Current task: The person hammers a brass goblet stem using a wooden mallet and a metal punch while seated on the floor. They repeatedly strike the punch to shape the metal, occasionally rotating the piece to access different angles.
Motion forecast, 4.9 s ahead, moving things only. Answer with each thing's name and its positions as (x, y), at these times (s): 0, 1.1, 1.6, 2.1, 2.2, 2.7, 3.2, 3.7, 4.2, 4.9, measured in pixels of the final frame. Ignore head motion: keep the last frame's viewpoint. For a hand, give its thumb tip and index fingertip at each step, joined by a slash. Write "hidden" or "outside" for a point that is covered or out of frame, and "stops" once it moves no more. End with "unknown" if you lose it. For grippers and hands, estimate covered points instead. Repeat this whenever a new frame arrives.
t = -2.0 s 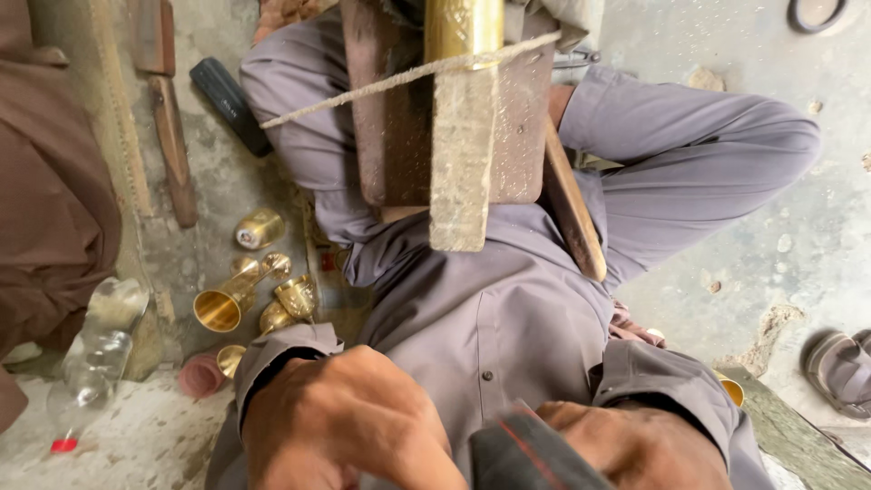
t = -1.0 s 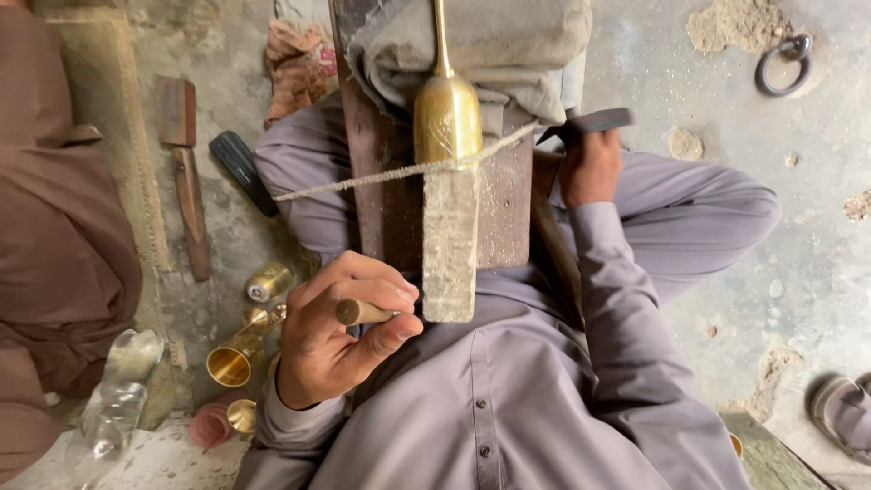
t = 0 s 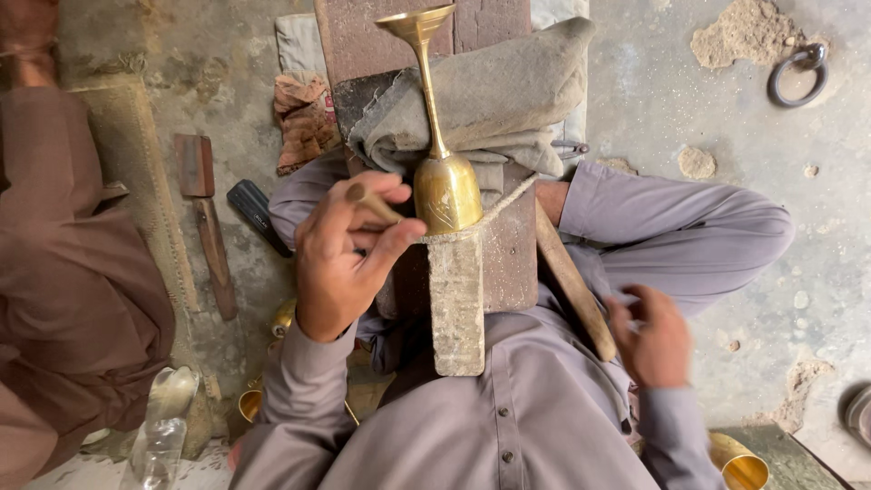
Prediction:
metal punch: (377, 207) (481, 168) (482, 177) (489, 167) (488, 179) (496, 167) (496, 167) (493, 167) (491, 166) (485, 175)
long wooden mallet: (572, 279) (605, 122) (601, 133) (621, 110) (592, 140) (608, 114) (648, 88) (656, 89) (598, 109) (614, 154)
left hand: (415, 224)/(390, 179) (497, 195)/(484, 158) (497, 199)/(483, 172) (496, 200)/(487, 164) (502, 203)/(489, 173) (504, 200)/(494, 166) (504, 201)/(493, 166) (501, 200)/(494, 160) (501, 204)/(489, 175) (500, 200)/(491, 170)
right hand: (609, 303)/(625, 294) (652, 151)/(654, 102) (649, 155)/(652, 100) (650, 146)/(652, 107) (648, 151)/(654, 108) (644, 153)/(641, 112) (631, 149)/(641, 102) (623, 166)/(627, 107) (625, 155)/(630, 108) (676, 185)/(673, 143)

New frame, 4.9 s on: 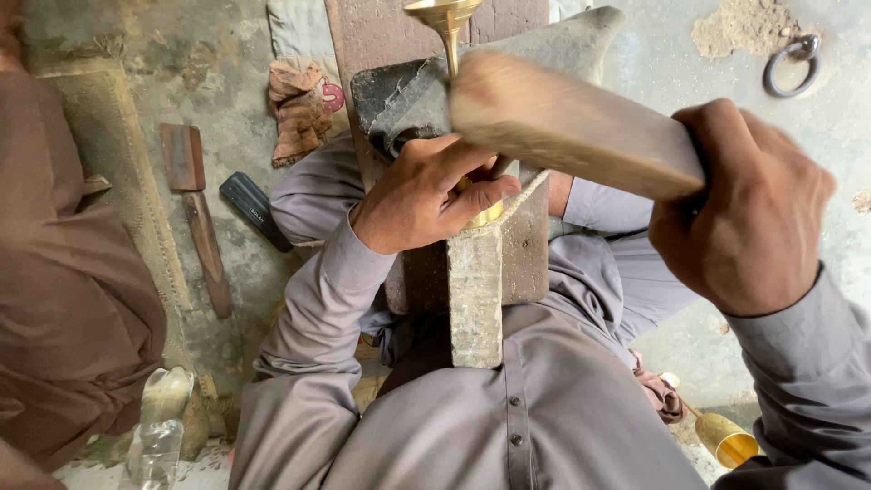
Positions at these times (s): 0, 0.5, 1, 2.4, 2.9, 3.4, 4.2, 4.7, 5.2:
metal punch: (498, 167) (502, 150) (493, 146) (491, 137) (491, 130) (491, 129) (487, 128) (515, 131) (536, 133)
long wooden mallet: (626, 144) (693, 137) (629, 108) (717, 70) (699, 54) (697, 44) (673, 44) (672, 88) (698, 107)
left hand: (514, 192)/(503, 162) (521, 181)/(512, 127) (513, 176)/(502, 138) (511, 171)/(502, 122) (511, 167)/(499, 125) (512, 165)/(503, 121) (507, 165)/(504, 118) (526, 165)/(517, 122) (545, 170)/(541, 127)
right hand: (685, 174)/(684, 133) (666, 168)/(730, 145) (660, 136)/(688, 99) (651, 152)/(691, 52) (659, 126)/(672, 64) (678, 106)/(701, 28) (734, 100)/(719, 49) (756, 128)/(739, 77) (715, 157)/(729, 119)

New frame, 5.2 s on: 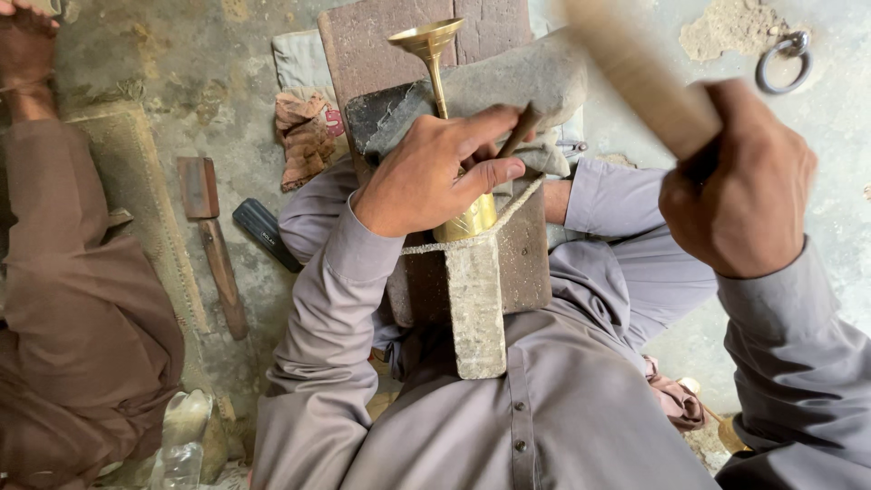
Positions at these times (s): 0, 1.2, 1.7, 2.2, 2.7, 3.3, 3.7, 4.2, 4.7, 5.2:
metal punch: (516, 136) (519, 136) (523, 140) (531, 140) (367, 194) (381, 203) (427, 155) (394, 181) (411, 165) (471, 163)
long wooden mallet: (667, 102) (726, 106) (704, 103) (650, 144) (520, 176) (504, 146) (596, 169) (554, 87) (505, 73) (644, 125)
long-stemmed brass goblet: (448, 136) (448, 136) (448, 136) (448, 136) (455, 145) (442, 146) (416, 147) stops
left hand: (526, 169)/(521, 130) (529, 170)/(517, 123) (528, 172)/(518, 127) (532, 175)/(526, 129) (396, 198)/(374, 183) (414, 211)/(391, 188) (457, 176)/(428, 140) (429, 182)/(398, 172) (446, 181)/(423, 181) (485, 191)/(474, 129)
right hand: (688, 148)/(696, 111) (692, 173)/(719, 132) (692, 164)/(705, 127) (689, 189)/(693, 151) (493, 231)/(533, 190) (476, 224)/(492, 144) (567, 233)/(590, 182) (658, 133)/(622, 62) (618, 68)/(540, 9) (717, 136)/(699, 83)

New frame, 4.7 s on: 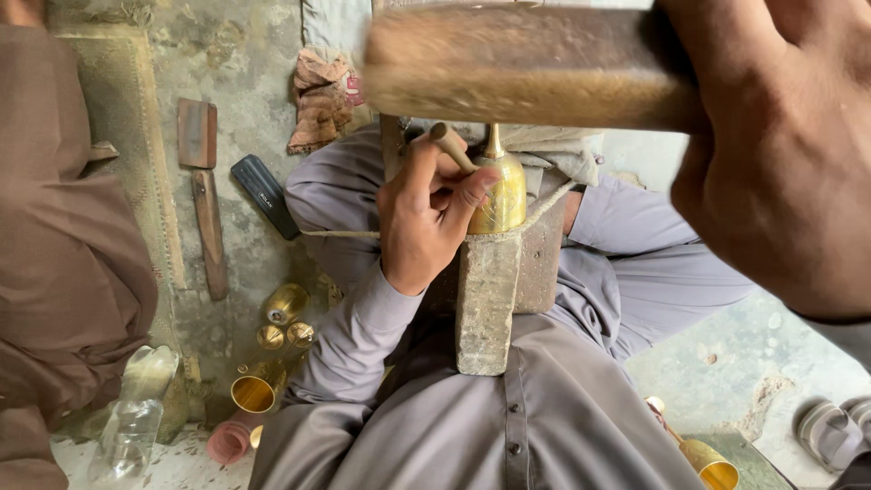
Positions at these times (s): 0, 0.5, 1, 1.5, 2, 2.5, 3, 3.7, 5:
metal punch: (456, 151) (522, 160) (532, 149) (544, 151) (495, 159) (519, 150) (483, 161) hidden (496, 139)
long wooden mallet: (599, 71) (704, 150) (734, 194) (710, 152) (734, 134) (699, 112) (631, 96) (668, 136) (678, 65)
left hand: (492, 174)/(463, 170) (529, 191)/(534, 125) (539, 193)/(546, 131) (539, 178)/(556, 124) (515, 195)/(506, 135) (532, 181)/(518, 127) (509, 177)/(478, 164) (511, 174)/(486, 140) (521, 170)/(493, 142)
right hand: (722, 88)/(663, 8) (776, 173)/(774, 117) (749, 222)/(772, 191) (759, 199)/(770, 145) (782, 171)/(791, 107) (773, 135)/(762, 90) (733, 109)/(697, 52) (750, 144)/(728, 87) (760, 91)/(732, 34)

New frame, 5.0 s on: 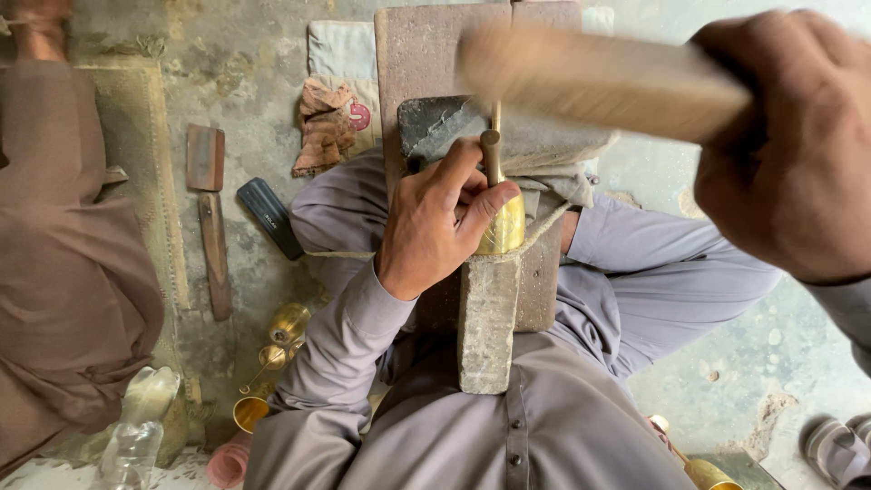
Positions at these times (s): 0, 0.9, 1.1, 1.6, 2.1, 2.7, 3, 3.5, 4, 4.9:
metal punch: (491, 159) (492, 165) (489, 167) (488, 171) (497, 165) (485, 178) (480, 175) (483, 178) (484, 178) (487, 191)
long wooden mallet: (660, 93) (657, 99) (642, 103) (655, 100) (649, 124) (655, 114) (645, 106) (660, 100) (646, 113) (623, 140)
left hand: (515, 188)/(489, 162) (516, 191)/(490, 171) (515, 195)/(489, 177) (513, 197)/(492, 174) (519, 201)/(495, 166) (509, 206)/(481, 180) (508, 203)/(480, 181) (509, 204)/(483, 177) (508, 208)/(481, 183) (511, 211)/(482, 192)
right hand: (736, 117)/(708, 65) (740, 147)/(715, 91) (727, 143)/(706, 91) (724, 138)/(713, 84) (735, 144)/(704, 94) (719, 147)/(703, 79) (707, 139)/(691, 91) (700, 155)/(704, 71) (702, 155)/(692, 79) (709, 141)/(663, 90)

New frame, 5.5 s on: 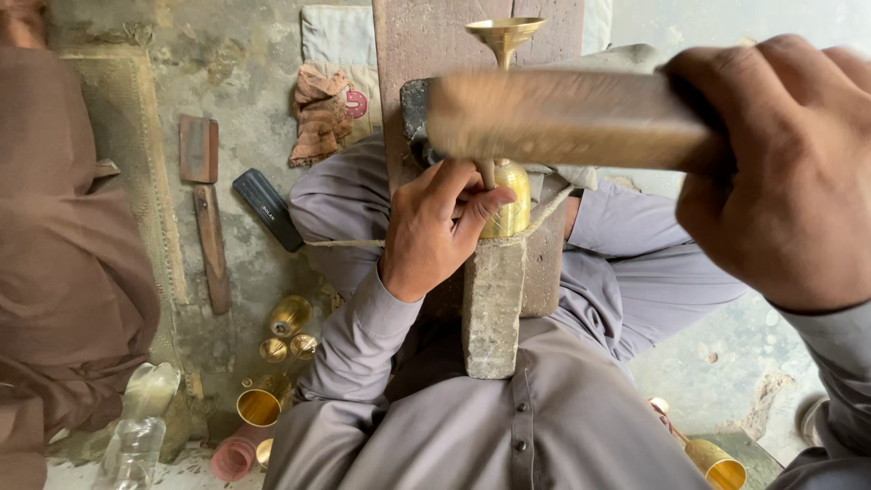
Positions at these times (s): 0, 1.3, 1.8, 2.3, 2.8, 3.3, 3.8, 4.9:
metal punch: (487, 174) (408, 222) (453, 174) (446, 173) (524, 164) (563, 153) stops
long wooden mallet: (633, 122) (697, 250) (743, 198) (616, 97) (673, 101) (760, 110) (723, 123) (690, 104)
left hand: (513, 198)/(482, 178) (434, 228)/(412, 208) (489, 182)/(462, 169) (483, 184)/(457, 176) (542, 199)/(524, 145) (567, 186)/(567, 133) (565, 189)/(568, 137) (566, 193)/(560, 141)
right hand: (715, 142)/(691, 84) (666, 252)/(676, 253) (680, 232)/(720, 198) (631, 86)/(625, 77) (666, 154)/(709, 122) (683, 180)/(729, 143) (677, 188)/(702, 154) (696, 152)/(702, 128)

